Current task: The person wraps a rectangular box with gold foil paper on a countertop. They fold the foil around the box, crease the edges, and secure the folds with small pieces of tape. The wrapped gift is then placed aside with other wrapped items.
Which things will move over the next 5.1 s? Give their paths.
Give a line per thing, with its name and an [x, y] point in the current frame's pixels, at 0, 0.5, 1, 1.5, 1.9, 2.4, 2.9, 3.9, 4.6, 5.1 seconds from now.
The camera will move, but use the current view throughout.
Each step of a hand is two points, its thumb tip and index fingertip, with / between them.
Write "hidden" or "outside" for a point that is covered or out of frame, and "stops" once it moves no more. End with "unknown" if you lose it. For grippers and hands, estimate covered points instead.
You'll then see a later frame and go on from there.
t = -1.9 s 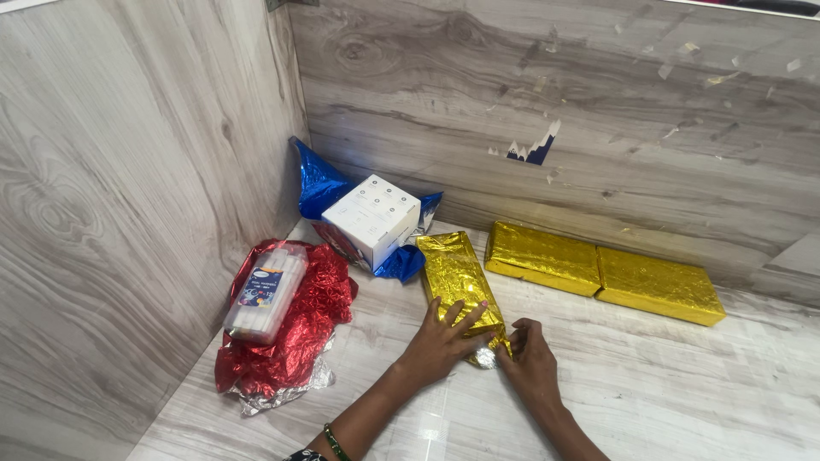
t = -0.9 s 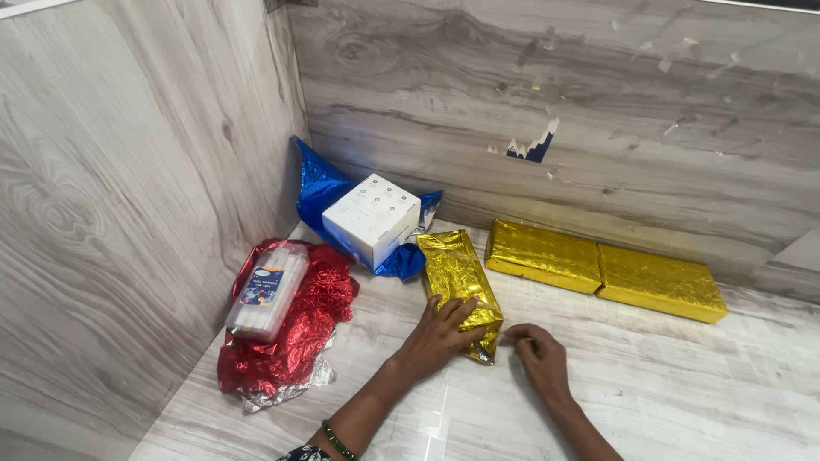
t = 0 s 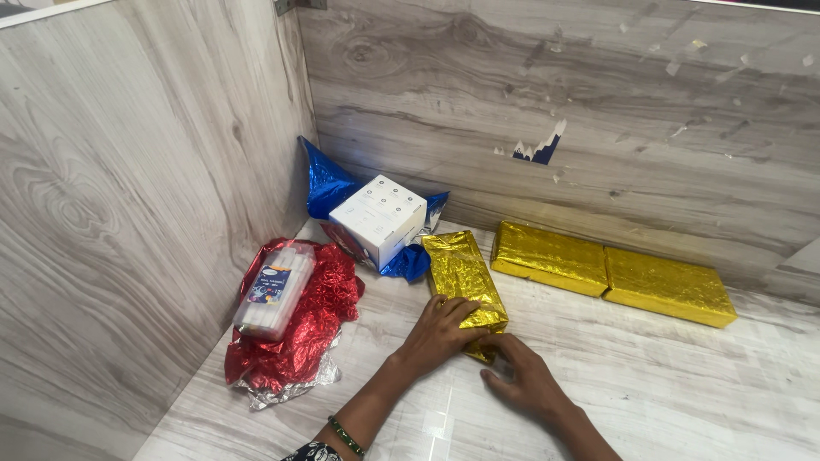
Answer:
left hand: [471, 339]/[485, 331] [471, 337]/[483, 328] [473, 332]/[468, 318] stops
right hand: [486, 374]/[478, 343] [488, 352]/[482, 336] [487, 334]/[482, 316] [489, 320]/[492, 315] [485, 315]/[495, 304] [483, 309]/[495, 297] [445, 346]/[450, 338] [446, 354]/[445, 346] [479, 310]/[475, 281] [477, 317]/[471, 283]

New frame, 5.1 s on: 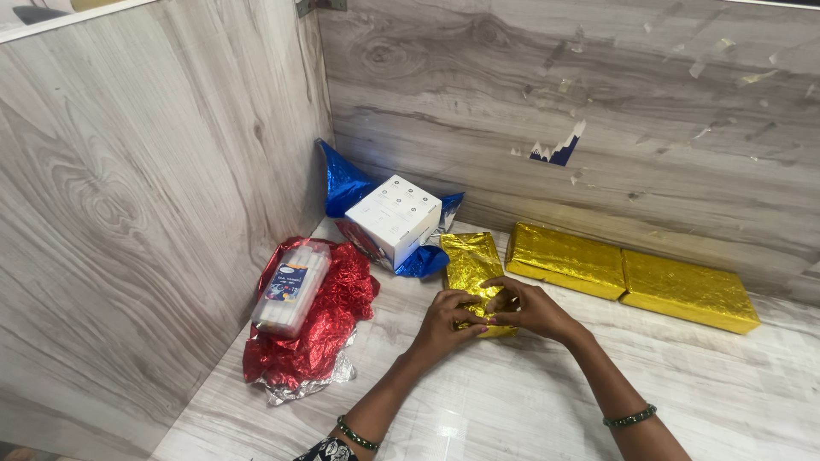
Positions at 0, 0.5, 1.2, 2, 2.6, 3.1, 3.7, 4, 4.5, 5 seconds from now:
gold foil-wrapped box: [475, 278] [475, 278] [471, 280] [476, 280] [475, 282] [480, 286] [488, 287] [500, 287] [497, 298] [499, 304]
left hand: [485, 332]/[482, 325] [484, 332]/[477, 329] [485, 334]/[481, 326] [483, 335]/[480, 329] [483, 333]/[480, 325] [469, 308]/[448, 286] [482, 323]/[452, 287] [477, 314]/[453, 286] [447, 307]/[429, 283] [457, 304]/[439, 287]
right hand: [492, 322]/[486, 287] [490, 322]/[492, 292] [484, 307]/[485, 281] [495, 336]/[492, 325] [502, 346]/[495, 324] [501, 333]/[524, 297] [519, 316]/[524, 297] [536, 311]/[539, 284] [552, 334]/[530, 285] [533, 347]/[556, 291]

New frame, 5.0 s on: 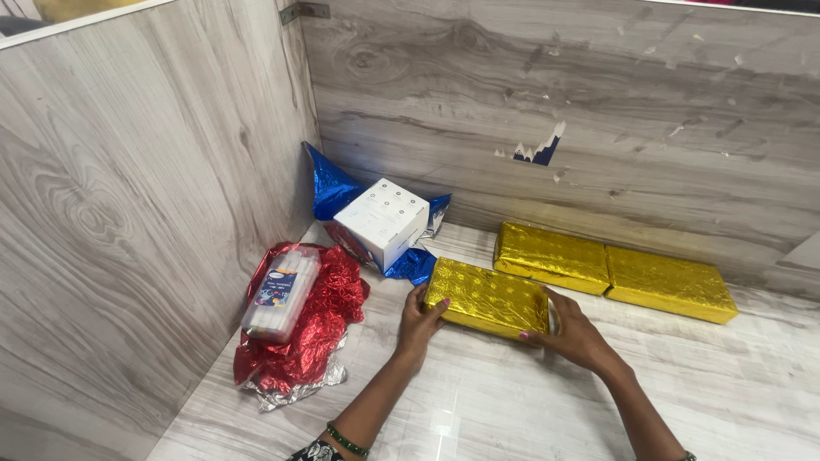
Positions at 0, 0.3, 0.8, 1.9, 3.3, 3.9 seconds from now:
gold foil-wrapped box: [488, 298] [489, 297] [564, 243] [559, 236] [568, 242] [568, 242]
white cardboard box: [381, 222] [381, 222] [381, 222] [381, 222] [434, 276] [448, 285]
blue and silver foil sheet: [333, 193] [333, 193] [333, 193] [333, 193] [393, 229] [413, 229]
left hand: [448, 300]/[430, 285] [452, 294]/[433, 284] [528, 260]/[510, 232] [521, 286]/[496, 241] [461, 334]/[453, 331] [436, 338]/[443, 291]
right hand: [522, 340]/[544, 285] [530, 335]/[545, 294] [606, 267]/[611, 249] [553, 284]/[579, 249] [457, 368]/[465, 330] [504, 326]/[509, 313]

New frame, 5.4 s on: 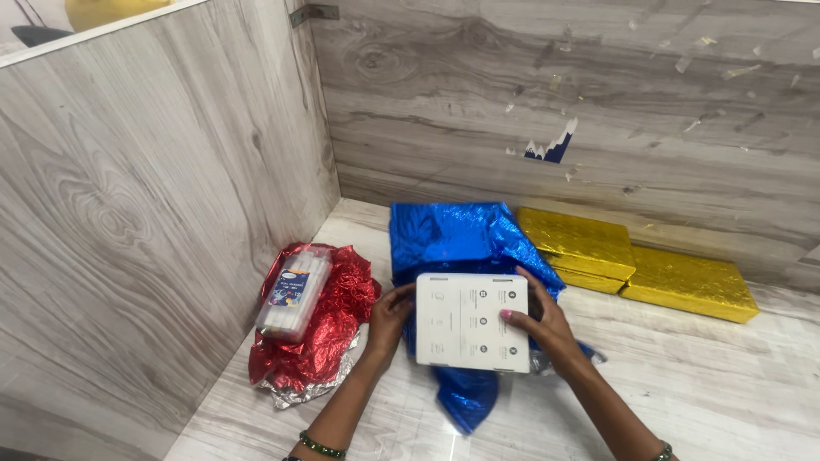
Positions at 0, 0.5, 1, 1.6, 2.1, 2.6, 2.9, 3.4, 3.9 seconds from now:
white cardboard box: [471, 321] [619, 332] [687, 358] [704, 360] stops
blue and silver foil sheet: [461, 250] [451, 289] [461, 300] [460, 275] [478, 265] [534, 338] [529, 321] [502, 286] [488, 294]
left hand: [413, 305]/[415, 286] [383, 307]/[396, 286] [457, 372]/[456, 325] [435, 309]/[439, 300] [372, 324]/[394, 251] [414, 313]/[403, 242] [428, 281]/[435, 270] [392, 311]/[371, 283] [425, 283]/[445, 265]
right hand: [505, 317]/[522, 270] [643, 297]/[639, 271] [713, 313]/[701, 330] [565, 361]/[557, 270] [598, 277]/[595, 294] [625, 277]/[610, 275] [616, 278]/[610, 262] [605, 290]/[626, 264] [574, 307]/[592, 286]

